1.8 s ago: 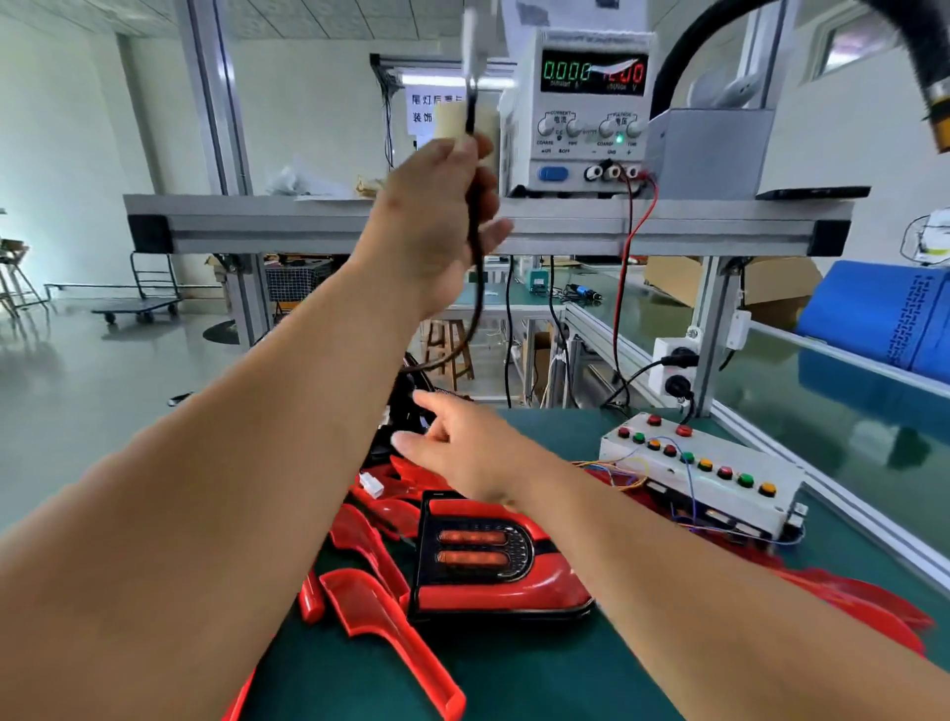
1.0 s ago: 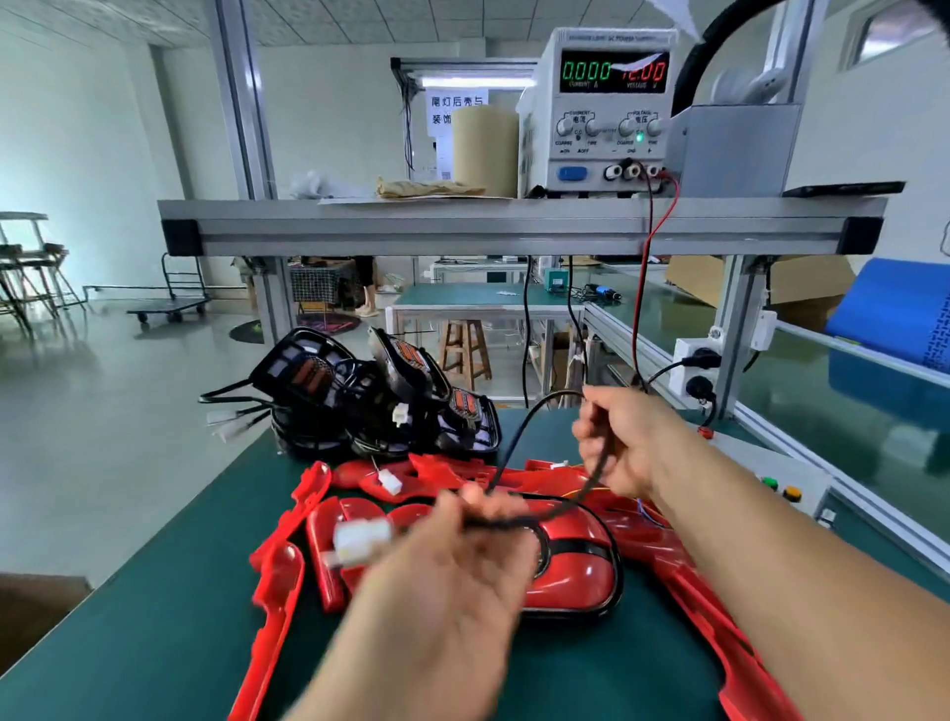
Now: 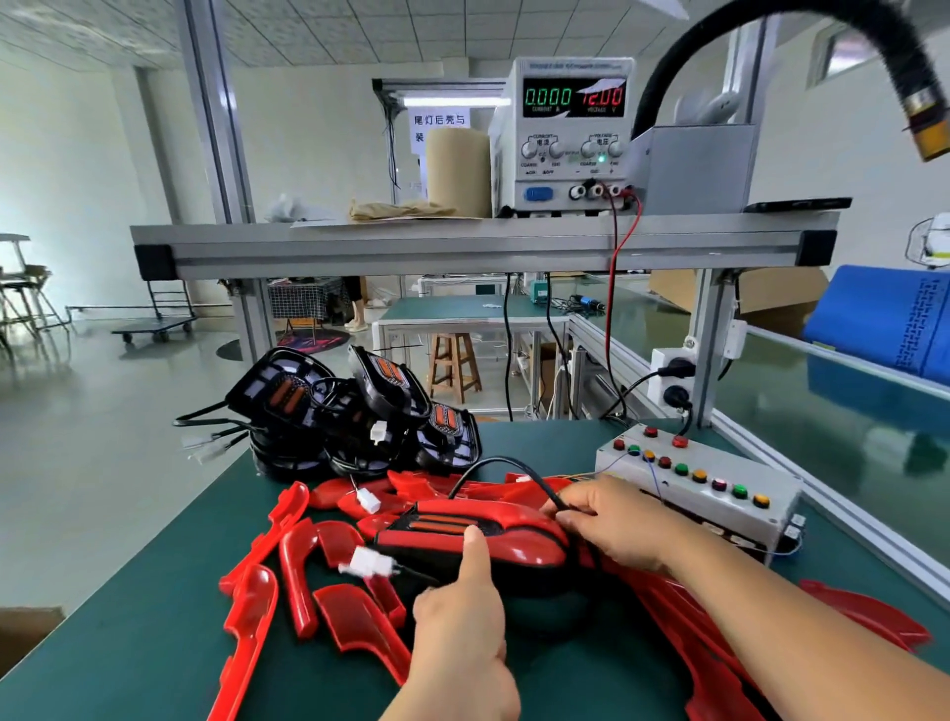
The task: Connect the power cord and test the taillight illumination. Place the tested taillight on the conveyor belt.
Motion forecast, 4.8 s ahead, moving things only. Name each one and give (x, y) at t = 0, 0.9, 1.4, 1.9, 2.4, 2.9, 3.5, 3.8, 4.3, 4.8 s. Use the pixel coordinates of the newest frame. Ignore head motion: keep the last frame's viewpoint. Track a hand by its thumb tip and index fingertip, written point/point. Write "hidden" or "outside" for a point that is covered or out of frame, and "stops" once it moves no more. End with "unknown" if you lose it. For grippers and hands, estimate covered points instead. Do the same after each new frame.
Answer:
red and black taillight with cable: (475, 541) (478, 596) (453, 446) (467, 426) (586, 413) outside outside outside outside outside
left hand: (462, 525)/(477, 583) (466, 515)/(475, 537) (442, 438)/(481, 448) (421, 425)/(452, 421) (520, 408)/(540, 409) (800, 386)/(794, 387) (864, 382)/(879, 379) (940, 411)/(949, 405) outside outside
right hand: (554, 513)/(533, 519) (568, 366)/(542, 406) (529, 401)/(515, 391) (535, 479)/(511, 456) (618, 427)/(599, 452) (940, 415)/(922, 423) outside outside outside outside

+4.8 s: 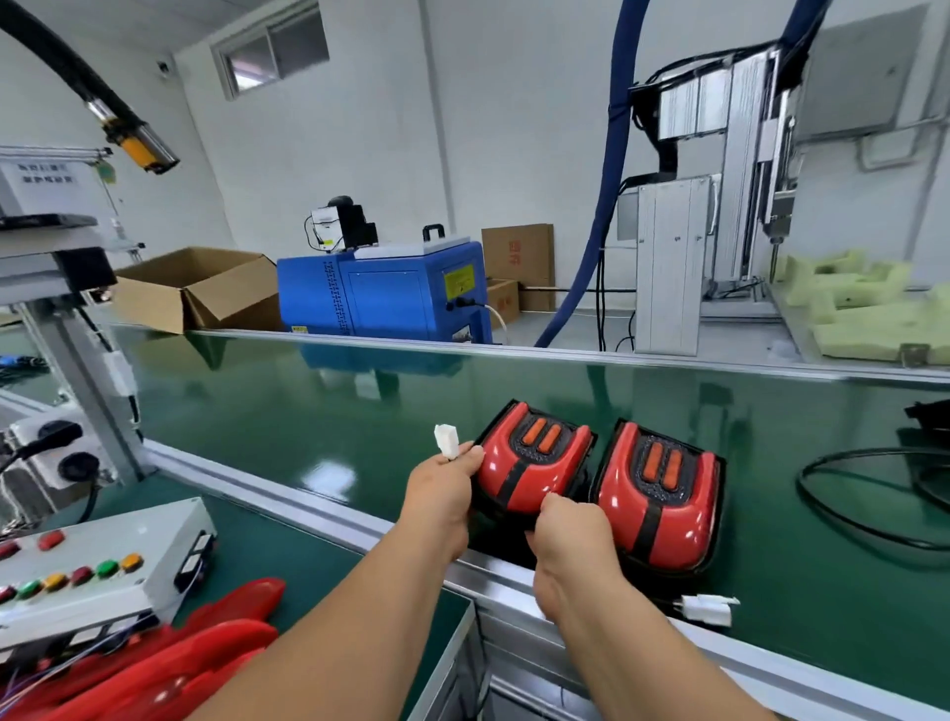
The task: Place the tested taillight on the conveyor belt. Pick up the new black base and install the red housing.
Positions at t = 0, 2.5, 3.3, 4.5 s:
left hand: (482, 452)/(486, 445) outside outside unknown
right hand: (539, 506)/(536, 492) outside outside outside

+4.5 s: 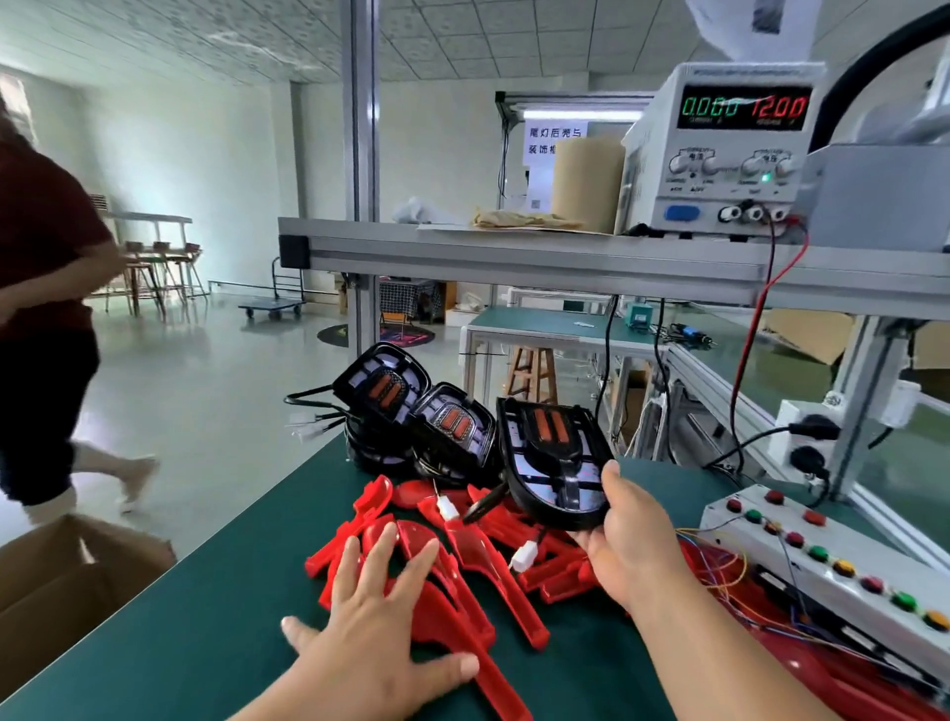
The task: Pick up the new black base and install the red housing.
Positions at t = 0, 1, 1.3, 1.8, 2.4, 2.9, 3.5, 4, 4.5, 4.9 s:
black taillight base with orange strips: (552, 458) (585, 531) (576, 574) (533, 612) (489, 531) (481, 525) (526, 584) (528, 582) (583, 594) (583, 594)
curved red housing piece: hidden hidden hidden hidden (618, 590) (653, 526) (678, 578) (650, 571) (635, 559) (527, 489)
curved red housing piece: (457, 642) (399, 663) stops
left hand: (488, 668)/(437, 533) (426, 529)/(470, 516) (432, 560)/(487, 550) (487, 508)/(518, 560) (421, 469)/(472, 500) (415, 468)/(475, 501) (481, 501)/(496, 515) (480, 496)/(467, 475) (619, 555)/(615, 518) (543, 502)/(549, 491)
right hand: (600, 462)/(569, 460) (668, 492)/(603, 498) (648, 514)/(591, 530) (601, 529)/(559, 572) (641, 566)/(620, 561) (633, 529)/(643, 511) (730, 513)/(732, 492) (692, 514)/(690, 502) (673, 505)/(675, 495) (631, 507)/(608, 531)

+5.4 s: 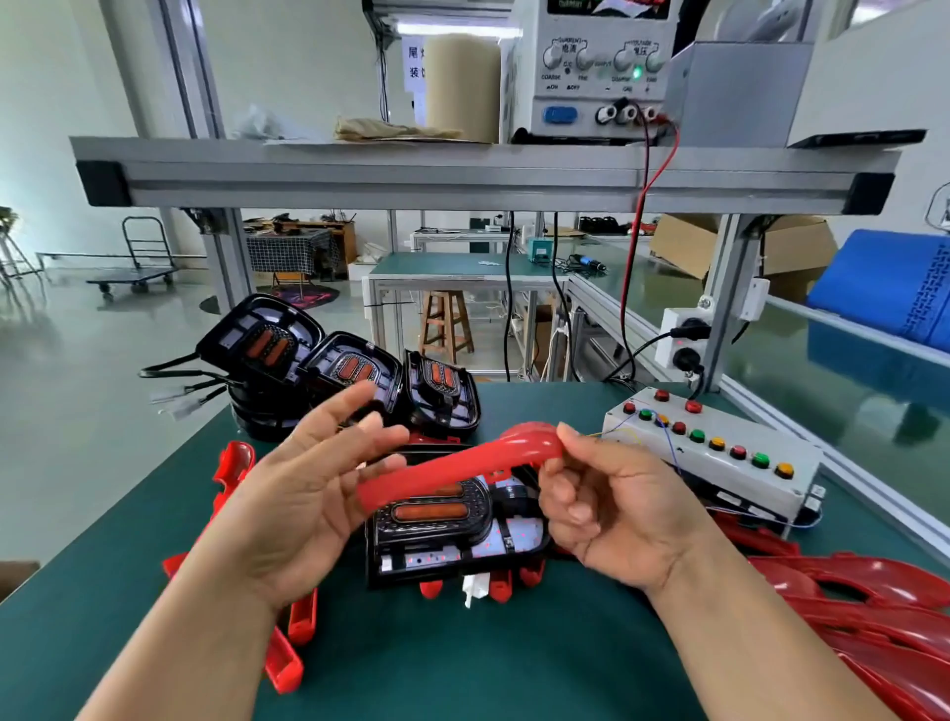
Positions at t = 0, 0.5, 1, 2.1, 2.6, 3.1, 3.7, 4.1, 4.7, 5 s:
black taillight base with orange strips: (453, 523) (453, 523) (469, 507) (468, 442) (464, 430) (476, 419) (479, 418) (471, 427) stops
curved red housing piece: (463, 462) (472, 524) (484, 525) (474, 480) (474, 471) (454, 437) (472, 448) (473, 460) (475, 466) (477, 466)
left hand: (372, 422)/(387, 390) (415, 516)/(448, 501) (441, 516)/(466, 494) (407, 484)/(392, 424) (413, 455)/(384, 393) (390, 456)/(397, 444) (401, 461)/(400, 439) (412, 476)/(404, 447) (400, 478)/(414, 445) (406, 483)/(418, 445)
right hand: (553, 434)/(548, 471) (575, 441)/(578, 507) (544, 473)/(554, 522) (521, 459)/(510, 451) (532, 442)/(508, 428) (561, 424)/(522, 425) (573, 423)/(520, 425) (567, 422)/(514, 433) stops

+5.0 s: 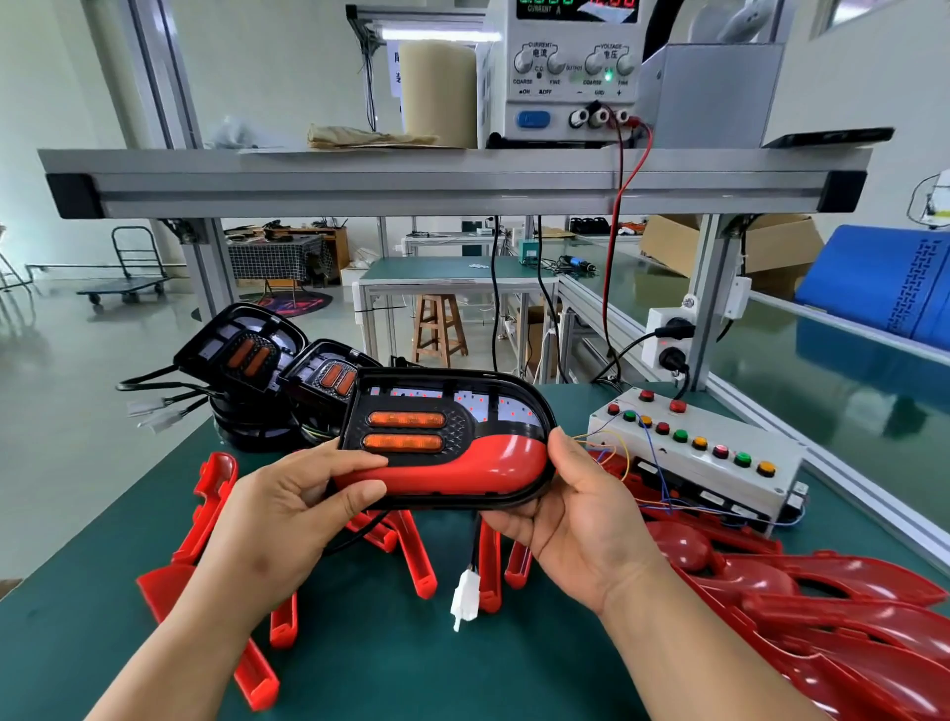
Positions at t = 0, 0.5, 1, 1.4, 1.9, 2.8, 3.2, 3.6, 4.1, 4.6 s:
black taillight base with orange strips: (445, 437) (446, 432) (450, 431) (457, 433) (459, 431) (459, 439) (447, 449) (443, 449) (439, 465) (450, 462)
curved red housing piece: (453, 474) (450, 476) (453, 477) (460, 482) (463, 482) (471, 481) (474, 490) (469, 490) (450, 510) (455, 502)
left hand: (381, 493)/(392, 454) (386, 495)/(380, 446) (365, 473)/(389, 429) (377, 474)/(398, 435) (380, 480)/(398, 432) (425, 504)/(424, 443) (424, 535)/(417, 445) (427, 497)/(417, 446) (379, 449)/(399, 457) (349, 435)/(417, 465)
right hand: (541, 429)/(492, 440) (511, 450)/(495, 428) (514, 456)/(495, 430) (505, 466)/(497, 431) (509, 463)/(500, 428) (502, 471)/(516, 416) (476, 470)/(513, 406) (482, 459)/(504, 412) (471, 503)/(487, 445) (486, 487)/(490, 450)

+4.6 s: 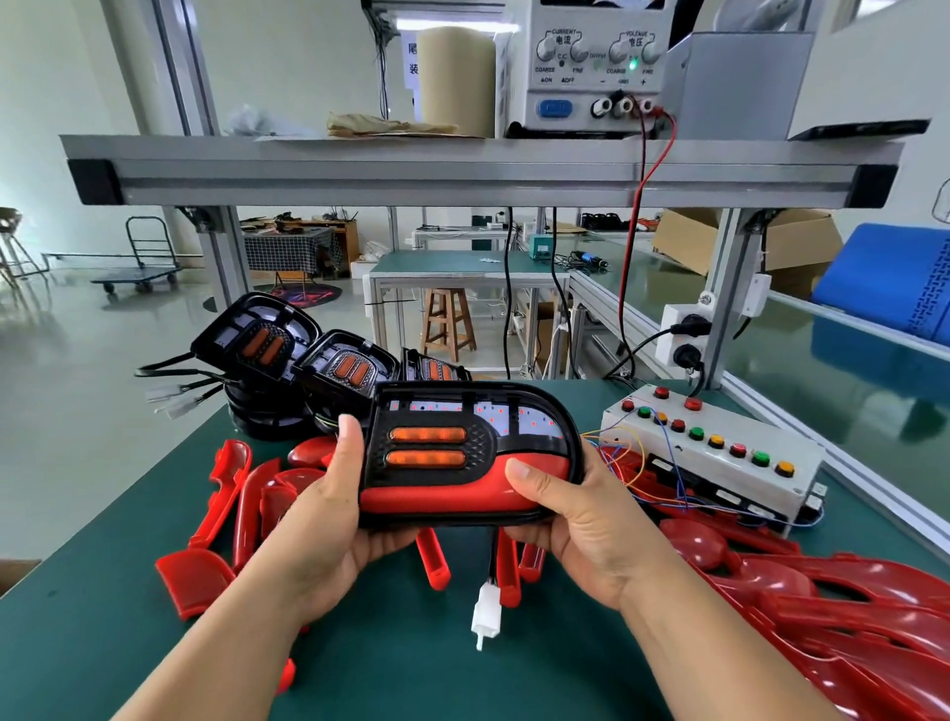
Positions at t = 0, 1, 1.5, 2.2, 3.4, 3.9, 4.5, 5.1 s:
black taillight base with orange strips: (468, 453) (338, 385) (394, 436) (415, 495) (419, 498) (417, 500) (412, 497) (446, 480)
curved red housing piece: (472, 494) (355, 402) (406, 479) (423, 537) (423, 534) (420, 530) (423, 541) (453, 531)
curved red housing piece: (432, 559) (407, 516) (500, 500) (540, 419) (441, 452) (463, 464) (442, 449) (445, 426)
left hand: (367, 424)/(433, 456) (284, 423)/(320, 409) (322, 420)/(359, 433) (327, 405)/(336, 417) (426, 440)/(450, 413) (448, 445)/(473, 419) (427, 458)/(433, 421) (394, 411)/(391, 374)
right hand: (504, 479)/(507, 443) (416, 578)/(431, 526) (561, 435)/(557, 437) (608, 410)/(609, 424) (518, 490)/(514, 491) (519, 503)/(504, 492) (471, 459)/(489, 455) (516, 435)/(491, 435)

